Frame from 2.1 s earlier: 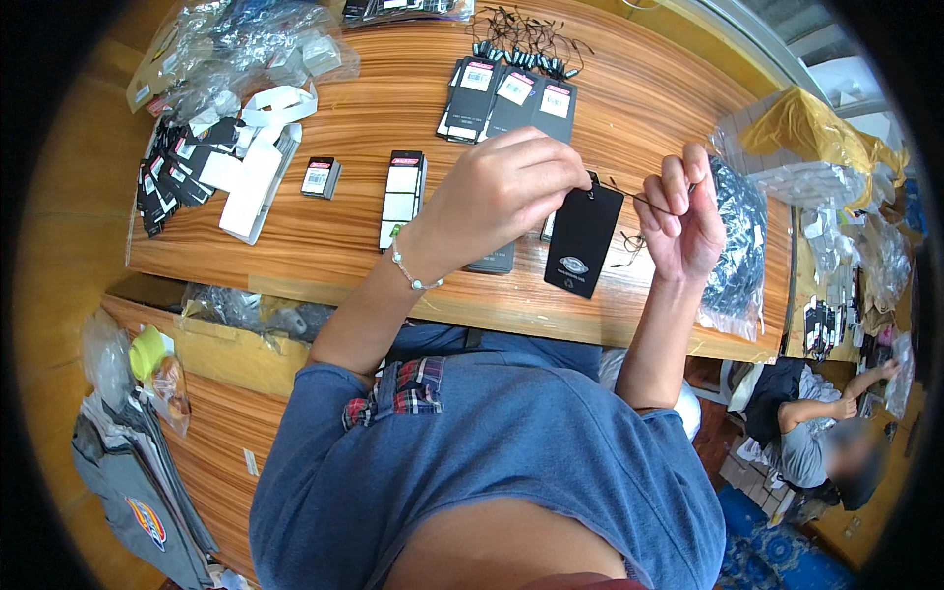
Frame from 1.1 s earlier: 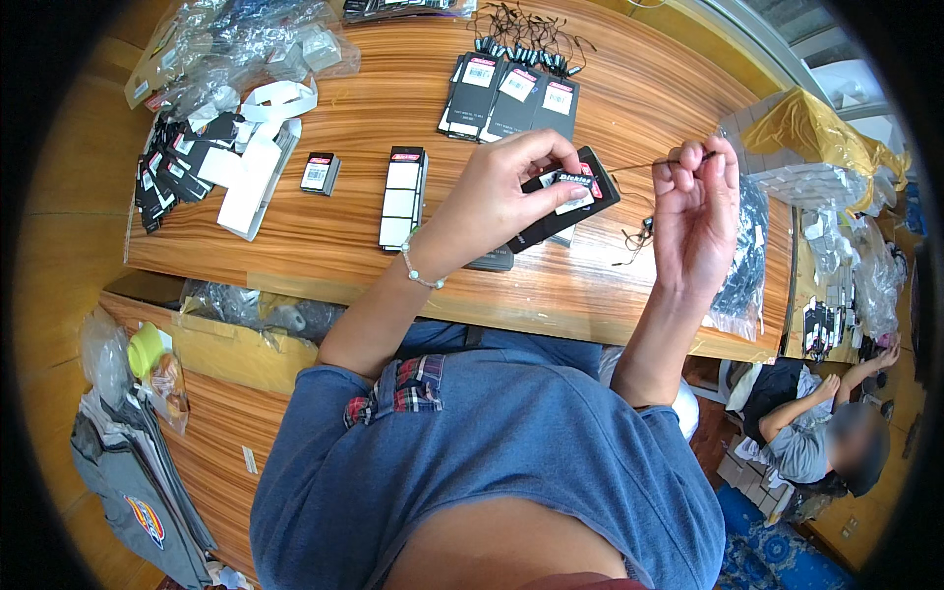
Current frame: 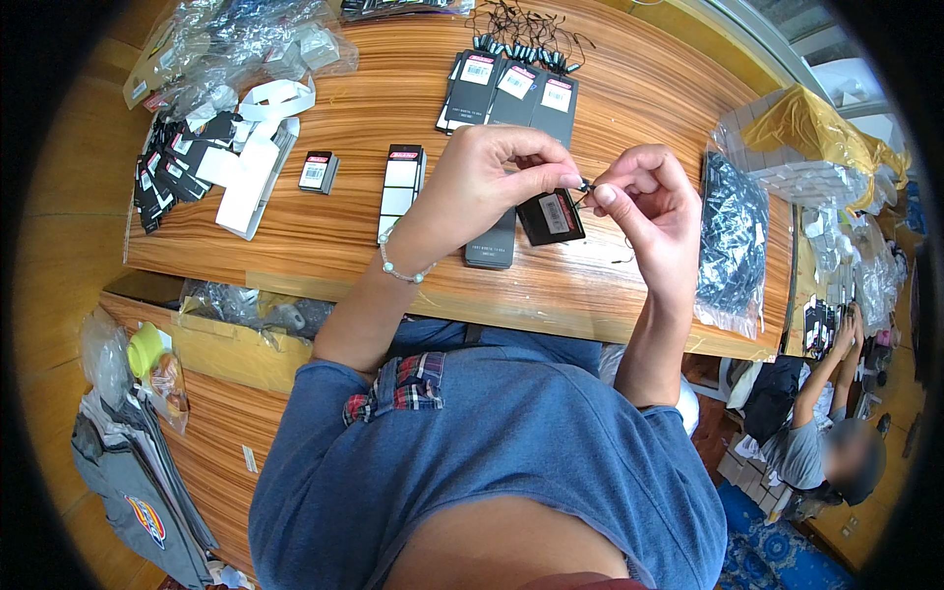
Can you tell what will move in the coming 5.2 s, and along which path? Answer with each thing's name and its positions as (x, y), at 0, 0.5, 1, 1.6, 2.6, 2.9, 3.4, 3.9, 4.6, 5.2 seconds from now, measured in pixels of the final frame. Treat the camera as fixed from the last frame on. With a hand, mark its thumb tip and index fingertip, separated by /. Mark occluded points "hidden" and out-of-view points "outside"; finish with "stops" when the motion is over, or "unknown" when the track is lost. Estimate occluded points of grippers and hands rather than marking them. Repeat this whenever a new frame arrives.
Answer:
black hang tag set with barcode label: (550, 212) (539, 217) (536, 220) (575, 219) (525, 133) (556, 110) stops
black string fastener: (588, 187) (572, 201) (578, 204) (650, 145) (619, 116) (619, 52) (582, 45) (563, 63) hidden hidden
black Dickies logo hang tag: (491, 239) (491, 239) (491, 239) (491, 239) (491, 239) (491, 239) (491, 239) (491, 239) (494, 216) (500, 204)
left hand: (569, 176)/(571, 174) (566, 188)/(566, 188) (569, 195)/(572, 173) (595, 192)/(608, 167) (547, 99)/(556, 83) (558, 77)/(562, 66) (554, 84)/(550, 66) (486, 150)/(478, 111) (479, 205)/(485, 163) (500, 195)/(492, 172)
right hand: (600, 189)/(612, 171) (578, 199)/(588, 183) (592, 192)/(588, 176) (675, 135)/(660, 121) (632, 116)/(613, 85) (693, 27)/(676, 18) outside outside/(579, 1) (655, 186)/(625, 219) (567, 230)/(580, 200)

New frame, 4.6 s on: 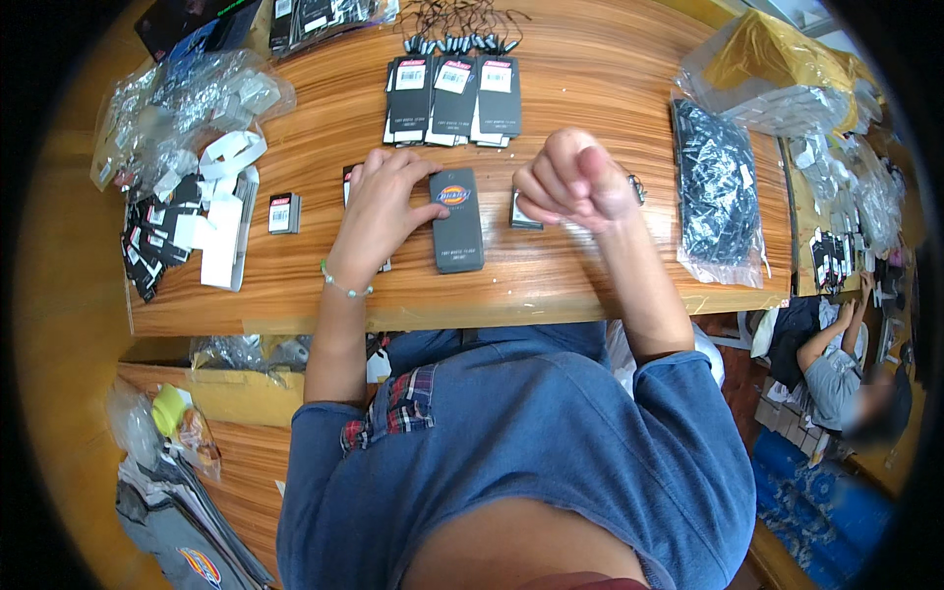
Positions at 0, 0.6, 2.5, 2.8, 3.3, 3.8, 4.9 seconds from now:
black Dickies logo hang tag: (456, 220) (454, 209) (528, 229) (526, 230) (552, 234) (602, 248) (557, 265)
small barcode tag: (525, 211) (526, 205) (524, 214) (522, 216) (542, 225) (593, 246) (554, 254)
black string fastener: hidden hidden (632, 184) (635, 191) (669, 181) (600, 211) (656, 190)
left hand: (441, 212)/(437, 168) (455, 198)/(443, 177) (513, 208)/(512, 180) (507, 209)/(507, 182) (525, 217)/(525, 196) (578, 236)/(588, 226) (544, 236)/(552, 217)
right hand: (597, 157)/(575, 200) (537, 215)/(544, 181) (631, 187)/(639, 180) (640, 189)/(641, 183) (675, 177)/(674, 167) (611, 213)/(605, 198) (659, 195)/(661, 184)

